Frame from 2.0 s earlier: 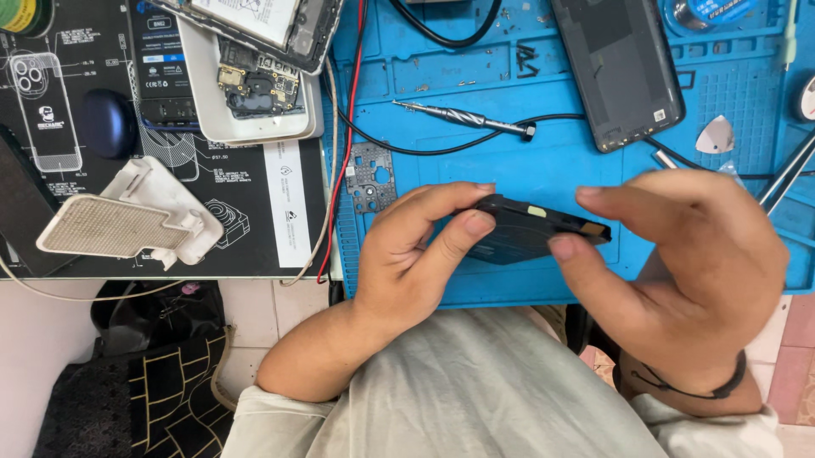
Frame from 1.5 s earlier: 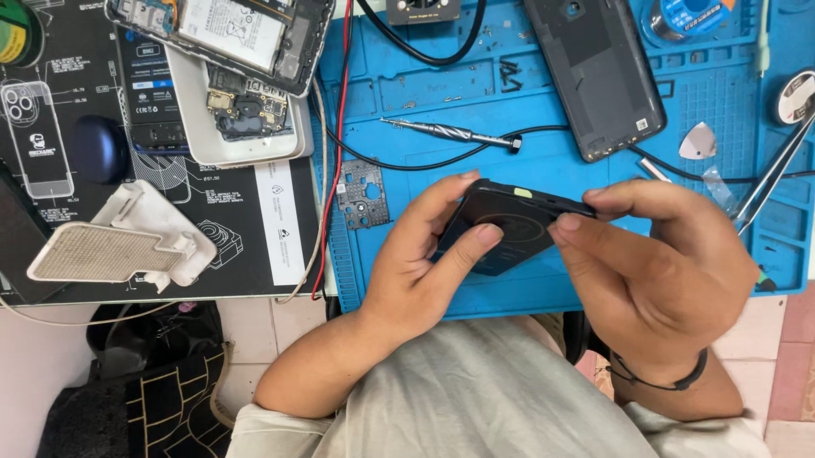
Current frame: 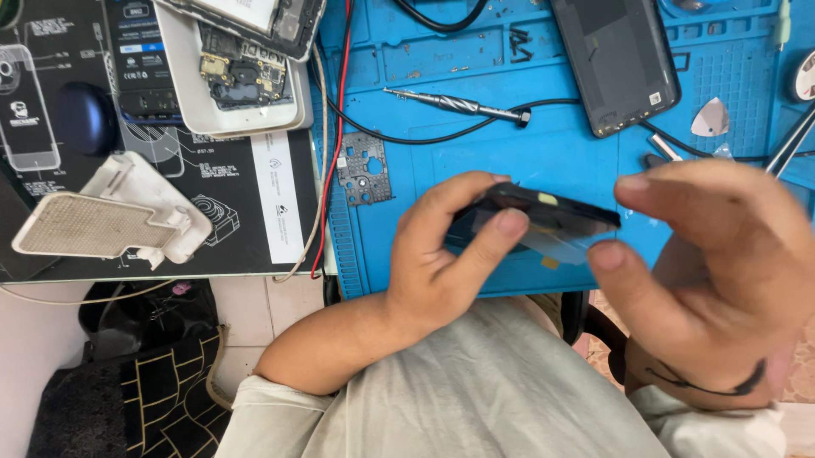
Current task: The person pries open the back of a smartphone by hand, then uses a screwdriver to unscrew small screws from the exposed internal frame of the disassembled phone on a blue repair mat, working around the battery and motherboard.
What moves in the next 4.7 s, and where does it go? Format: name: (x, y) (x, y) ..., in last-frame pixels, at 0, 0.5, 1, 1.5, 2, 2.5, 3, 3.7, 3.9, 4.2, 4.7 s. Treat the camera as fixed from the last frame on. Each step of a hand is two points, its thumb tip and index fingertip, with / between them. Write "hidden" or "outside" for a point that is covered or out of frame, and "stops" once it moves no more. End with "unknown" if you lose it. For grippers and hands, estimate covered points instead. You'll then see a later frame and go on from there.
opened smartphone with exposed battery: (541, 225) (538, 234) (518, 194) (509, 190) (558, 180) (553, 201) (520, 227) (544, 204) (546, 192) (537, 196) (553, 195)
left hand: (514, 223)/(499, 191) (541, 246)/(523, 207) (525, 233)/(493, 154) (493, 216)/(461, 131) (523, 283)/(472, 157) (490, 220)/(442, 132) (519, 202)/(489, 149) (494, 224)/(450, 154) (523, 261)/(486, 201) (579, 285)/(537, 188) (531, 253)/(498, 161)
right hand: (578, 240)/(626, 186) (570, 236)/(575, 201) (578, 221)/(635, 177) (559, 209)/(645, 149) (522, 279)/(564, 161) (630, 252)/(527, 185) (616, 257)/(518, 188) (648, 207)/(535, 188) (635, 215)/(542, 182) (611, 227)/(545, 178) (636, 215)/(537, 178)

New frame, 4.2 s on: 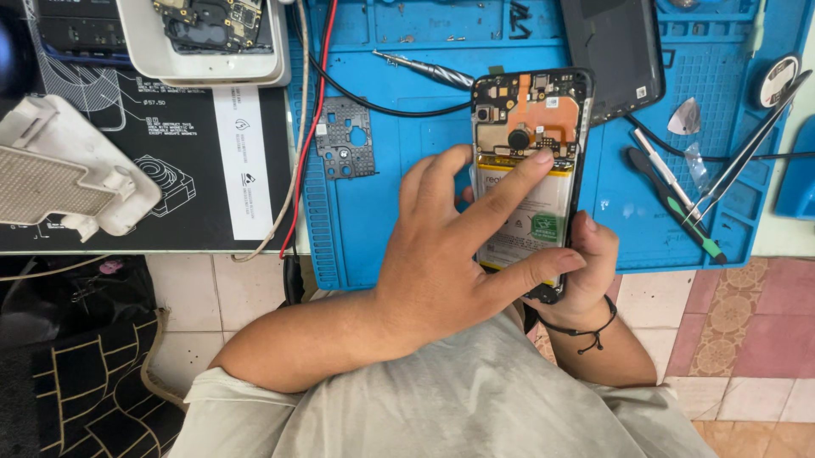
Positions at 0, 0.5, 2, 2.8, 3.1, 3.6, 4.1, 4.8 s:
opened smartphone with exposed battery: (527, 181) (547, 180) (503, 181) (506, 180) (506, 180) (488, 194) stops
black motherboard cover plate: (345, 137) (345, 137) (350, 146) (358, 148) (359, 167) (460, 223) (454, 183) (450, 181)
left hand: (569, 272)/(538, 170) (526, 238)/(499, 140) (347, 181)/(359, 53) (359, 175)/(396, 62) (352, 182)/(399, 63) (449, 230)/(487, 151) (444, 237)/(434, 138) (442, 232)/(418, 160)
right hand: (594, 217)/(528, 165) (620, 205)/(524, 164) (516, 237)/(506, 145) (521, 227)/(525, 138) (520, 226)/(523, 139) (484, 195)/(488, 163) (464, 168)/(468, 139) (465, 168)/(479, 153)

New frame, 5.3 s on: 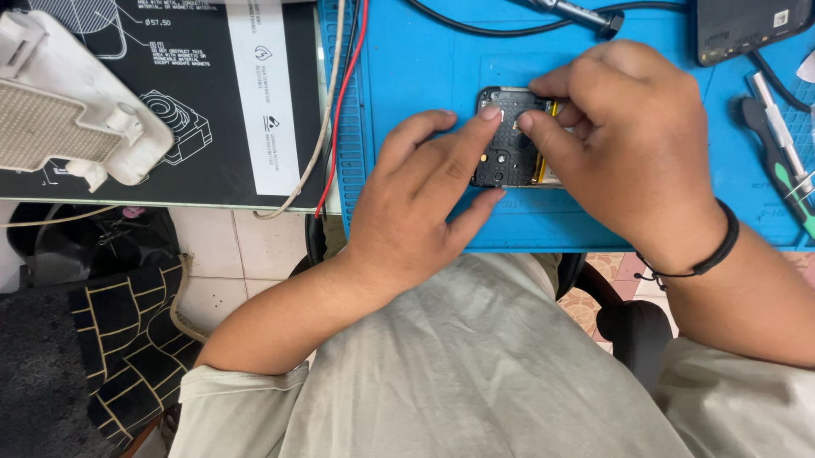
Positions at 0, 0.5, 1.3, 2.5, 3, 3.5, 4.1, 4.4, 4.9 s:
silver precision screwdriver: (567, 10) (567, 10) (567, 10) (567, 10) (567, 10) outside (585, 189) (577, 177) (623, 150)
left hand: (493, 195)/(490, 115) (499, 191)/(483, 107) (495, 191)/(483, 112) (474, 181)/(490, 109) (483, 195)/(464, 103) (466, 173)/(458, 143) (473, 206)/(420, 83) (465, 188)/(409, 79) (483, 178)/(449, 64)
right hand: (527, 122)/(540, 95) (543, 117)/(528, 99) (532, 164)/(531, 95) (520, 195)/(515, 96) (494, 203)/(505, 95) (576, 33)/(575, 11) (618, 195)/(617, 172) (608, 188)/(612, 161) (644, 155)/(646, 140)

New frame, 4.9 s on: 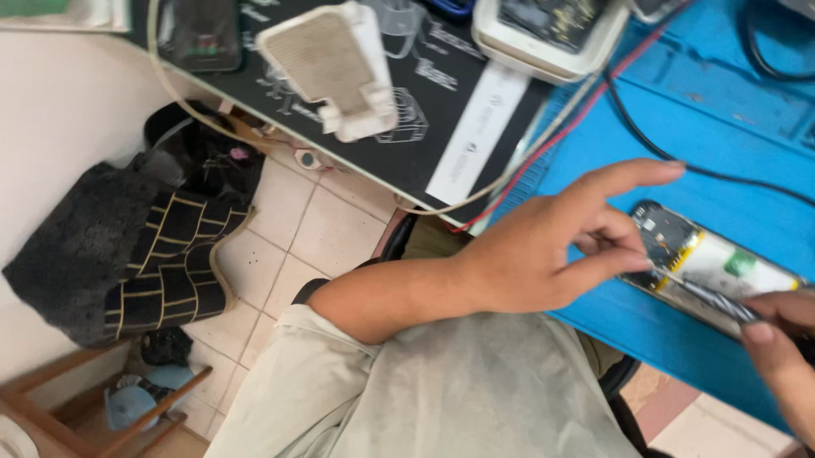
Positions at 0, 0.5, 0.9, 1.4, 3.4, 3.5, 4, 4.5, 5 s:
silver precision screwdriver: (723, 303) (735, 293) (736, 312) (745, 258) (728, 223) (699, 229) (703, 246) (758, 314) (766, 315)
left hand: (632, 264)/(654, 172) (626, 259)/(657, 171) (632, 292)/(650, 181) (625, 305)/(636, 239) outside outside (608, 271)/(614, 234) (654, 286)/(662, 259) (654, 273)/(665, 250)
right hand: (737, 316)/(740, 305) (738, 296)/(743, 285) (768, 333)/(776, 318) (774, 286)/(791, 271) (705, 248)/(737, 230) (707, 261)/(744, 247) (709, 270)/(744, 255) (747, 337)/(791, 310) (757, 334)/(805, 323)

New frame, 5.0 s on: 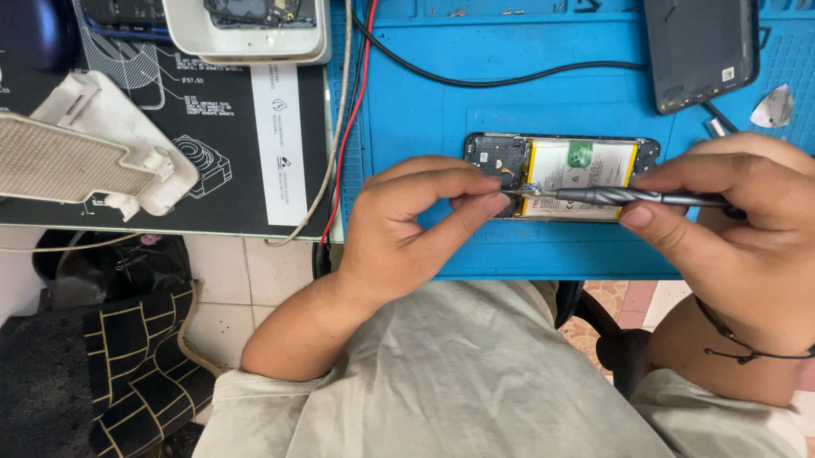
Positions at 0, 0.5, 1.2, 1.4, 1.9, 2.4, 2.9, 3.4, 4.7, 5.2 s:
silver precision screwdriver: (614, 196) (610, 217) (577, 156) (572, 156) (555, 149) (543, 147) (546, 150) (618, 181) (599, 213) (604, 210)
left hand: (498, 207)/(494, 182) (509, 234)/(505, 212) (526, 253)/(520, 185) (526, 251)/(520, 186) (522, 245)/(508, 176) (520, 247)/(513, 197) (521, 249)/(513, 194) (523, 208)/(514, 178) (495, 234)/(467, 198) (496, 236)/(465, 189)
right hand: (621, 214)/(653, 186) (633, 217)/(641, 198) (608, 162)/(608, 148) (601, 162)/(606, 150) (576, 169)/(598, 143) (575, 157)/(608, 133) (580, 174)/(625, 152) (634, 191)/(651, 167) (614, 215)/(626, 198) (621, 210)/(631, 200)

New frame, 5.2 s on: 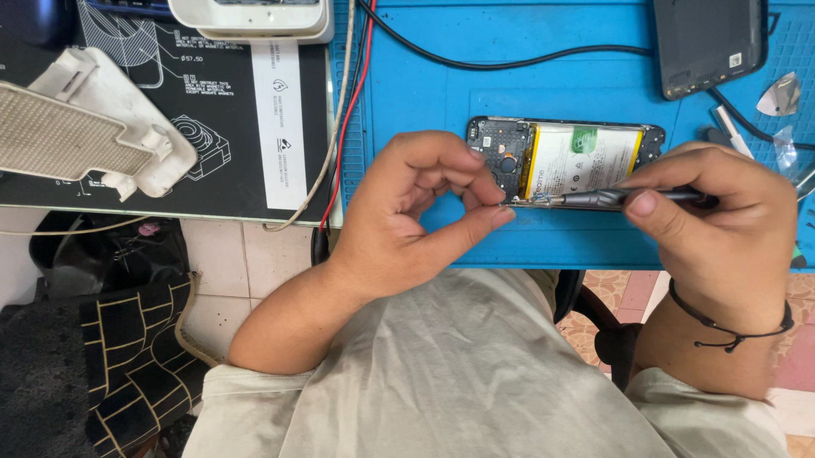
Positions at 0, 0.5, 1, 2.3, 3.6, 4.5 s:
silver precision screwdriver: (606, 198) (597, 202) (605, 205) (658, 173) (537, 167) (528, 169)
left hand: (497, 221)/(467, 171) (496, 220)/(469, 182) (500, 229)/(474, 198) (464, 197)/(431, 155) (490, 225)/(483, 138) (491, 210)/(482, 141)
right hand: (624, 198)/(635, 188) (613, 201)/(618, 191) (614, 211)/(632, 194) (672, 196)/(689, 173) (588, 195)/(573, 156) (589, 194)/(594, 175)

